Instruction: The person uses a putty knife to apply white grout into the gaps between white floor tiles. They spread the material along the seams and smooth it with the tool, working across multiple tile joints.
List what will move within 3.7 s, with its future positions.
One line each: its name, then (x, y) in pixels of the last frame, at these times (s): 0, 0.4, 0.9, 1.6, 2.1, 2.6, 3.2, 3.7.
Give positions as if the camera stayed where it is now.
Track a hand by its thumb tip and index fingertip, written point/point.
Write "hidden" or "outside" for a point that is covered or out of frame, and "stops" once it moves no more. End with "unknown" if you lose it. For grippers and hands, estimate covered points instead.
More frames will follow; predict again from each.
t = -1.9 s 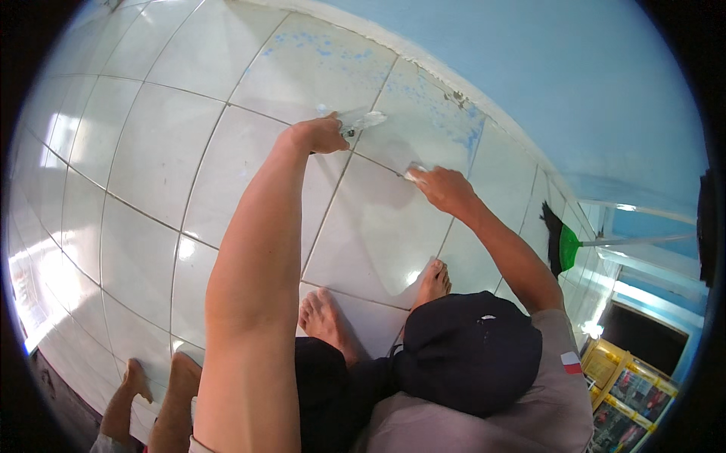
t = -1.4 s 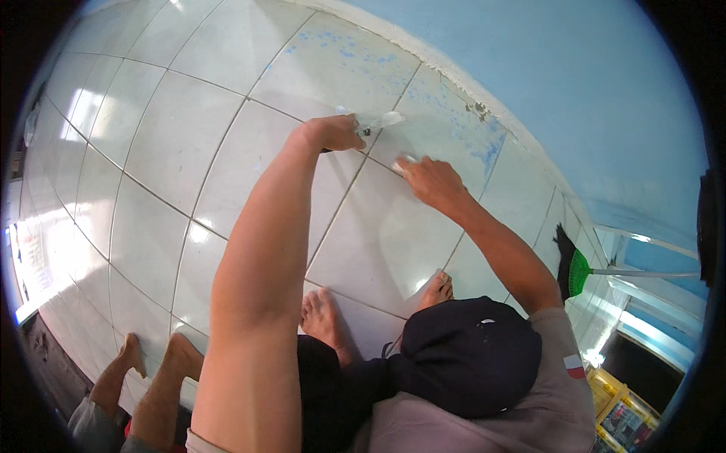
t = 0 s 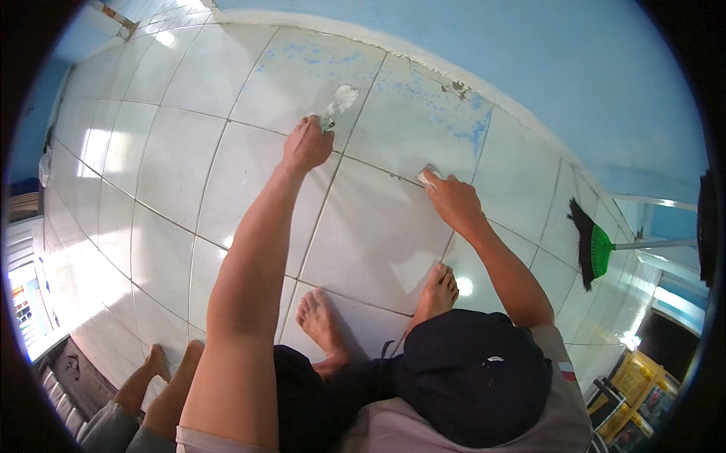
putty knife with wooden handle: (430, 176) (396, 142) (387, 151) (390, 129) (383, 114) (398, 116) (404, 120) (398, 108)
left hand: (330, 132)/(316, 127) (330, 142)/(320, 126) (333, 146)/(316, 127) (339, 153)/(317, 126) stops
right hand: (430, 189)/(427, 175) (399, 153)/(393, 143) (389, 157)/(387, 152) (392, 136)/(389, 130) (385, 121)/(384, 118) (398, 127)/(396, 121) (405, 127)/(407, 126) (401, 113)/(399, 112)

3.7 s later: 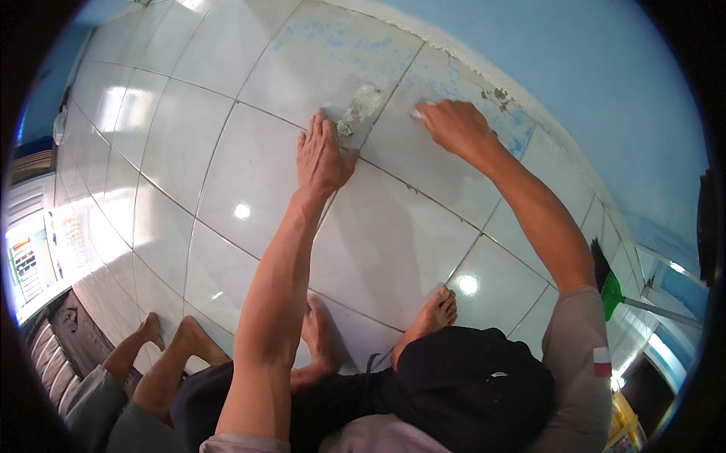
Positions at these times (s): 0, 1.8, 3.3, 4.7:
putty knife with wooden handle: (423, 109) (454, 199) (513, 184) (517, 174)
left hand: (350, 151)/(325, 119) (348, 149)/(333, 134) (345, 143)/(332, 131) (345, 142)/(329, 130)
right hand: (425, 115)/(424, 112) (451, 213)/(449, 191) (513, 192)/(511, 179) (521, 183)/(516, 172)

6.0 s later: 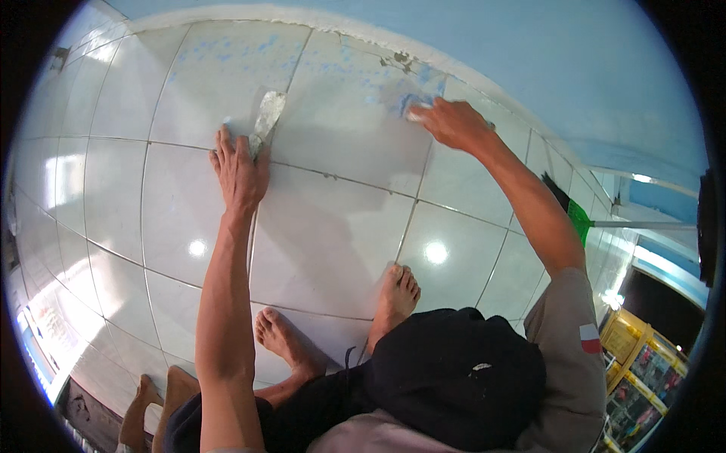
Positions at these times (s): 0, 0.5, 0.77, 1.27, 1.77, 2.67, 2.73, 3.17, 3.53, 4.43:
putty knife with wooden handle: (420, 111) (425, 131) (401, 113) (425, 122) (405, 106) (397, 114) (397, 121) (391, 113) (378, 107) (373, 112)
right hand: (428, 125)/(420, 117) (428, 138)/(421, 130) (410, 129)/(404, 119) (427, 128)/(420, 123) (410, 115)/(402, 108) (394, 116)/(385, 106) (399, 127)/(390, 117) (393, 123)/(388, 118) (384, 116)/(376, 109) (383, 118)/(382, 117)

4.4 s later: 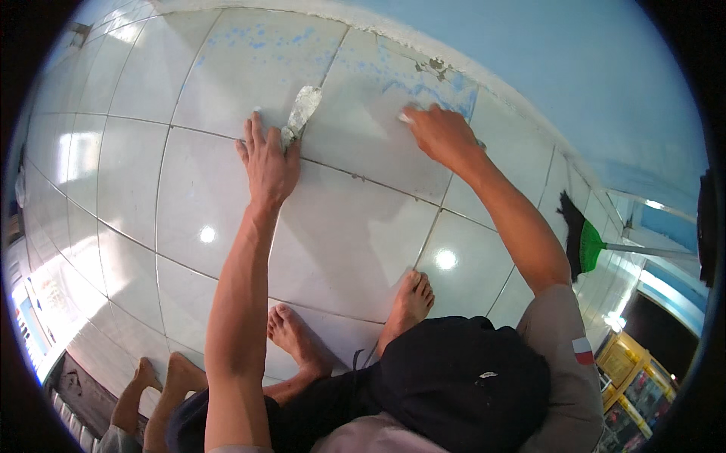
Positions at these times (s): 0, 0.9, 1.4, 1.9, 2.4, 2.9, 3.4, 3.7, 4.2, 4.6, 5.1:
putty knife with wooden handle: (410, 113) (399, 92) (404, 99) (393, 89) (377, 86) (375, 89) (360, 76) (362, 78) (373, 88) (366, 71) (375, 83)
right hand: (419, 120)/(418, 119) (410, 104)/(404, 97) (417, 107)/(413, 107) (397, 94)/(391, 90) (392, 92)/(392, 93) (391, 93)/(390, 95) (380, 84)/(379, 87) (380, 84)/(381, 86) (388, 86)/(389, 88) (386, 77)/(386, 80) (387, 85)/(389, 86)

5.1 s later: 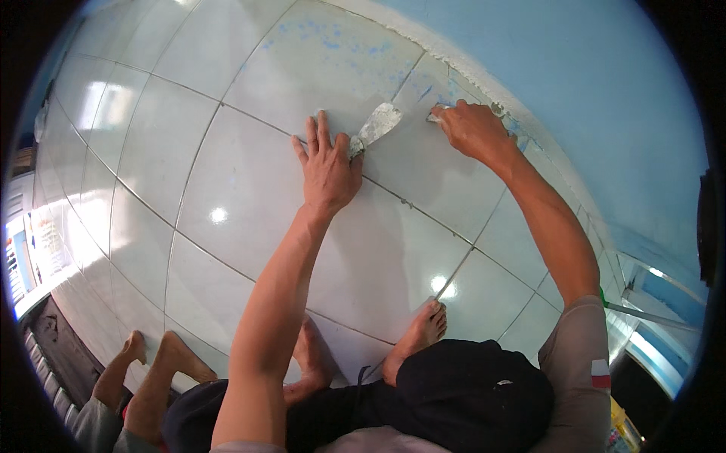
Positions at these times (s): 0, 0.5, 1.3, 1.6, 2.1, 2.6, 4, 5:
paint-crusted putty knife with dark handle: (365, 135) (370, 135) (366, 136) (366, 137) (367, 137) (367, 137) (341, 129) (399, 158)
putty knife with wooden handle: (439, 113) (424, 93) (423, 105) (419, 101) (418, 78) (421, 89) (448, 206) (467, 207)
left hand: (356, 155)/(341, 145) (356, 156)/(344, 146) (358, 157)/(343, 145) (358, 157)/(344, 146) (358, 156)/(344, 146) (356, 156)/(342, 145) (341, 150)/(324, 137) (398, 180)/(385, 168)
right hand: (451, 118)/(452, 120) (428, 103)/(425, 99) (431, 105)/(429, 103) (426, 100)/(421, 96) (429, 86)/(425, 85) (430, 90)/(427, 88) (445, 221)/(448, 198) (456, 222)/(465, 197)

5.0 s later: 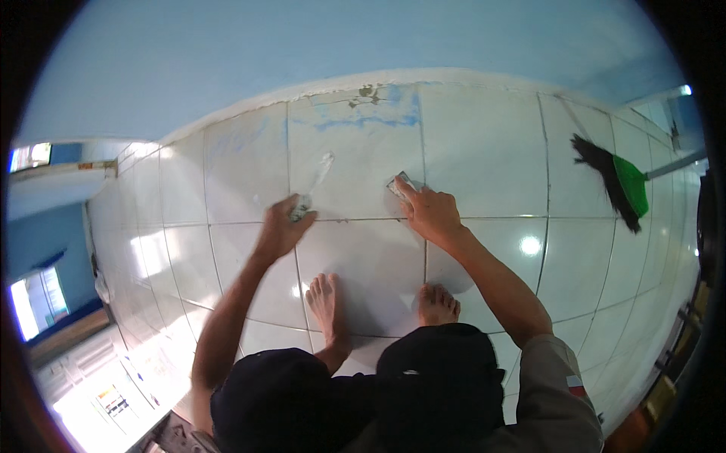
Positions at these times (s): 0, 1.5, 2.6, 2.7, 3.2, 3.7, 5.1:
paint-crusted putty knife with dark handle: (306, 197) (307, 180) (303, 186) (302, 187) (303, 186) (303, 186) (327, 183)
putty knife with wooden handle: (407, 185) (479, 144) (472, 114) (466, 115) (455, 116) (450, 116) (464, 114)
left hand: (313, 212)/(305, 209) (325, 185)/(330, 186) (320, 190)/(325, 189) (320, 191)/(326, 189) (321, 188)/(327, 186) (321, 190)/(327, 188) (328, 194)/(317, 178)
right hand: (405, 204)/(400, 178) (447, 138)/(446, 143) (438, 118)/(443, 117) (436, 119)/(442, 118) (425, 124)/(430, 124) (420, 123)/(424, 122) (434, 116)/(439, 117)

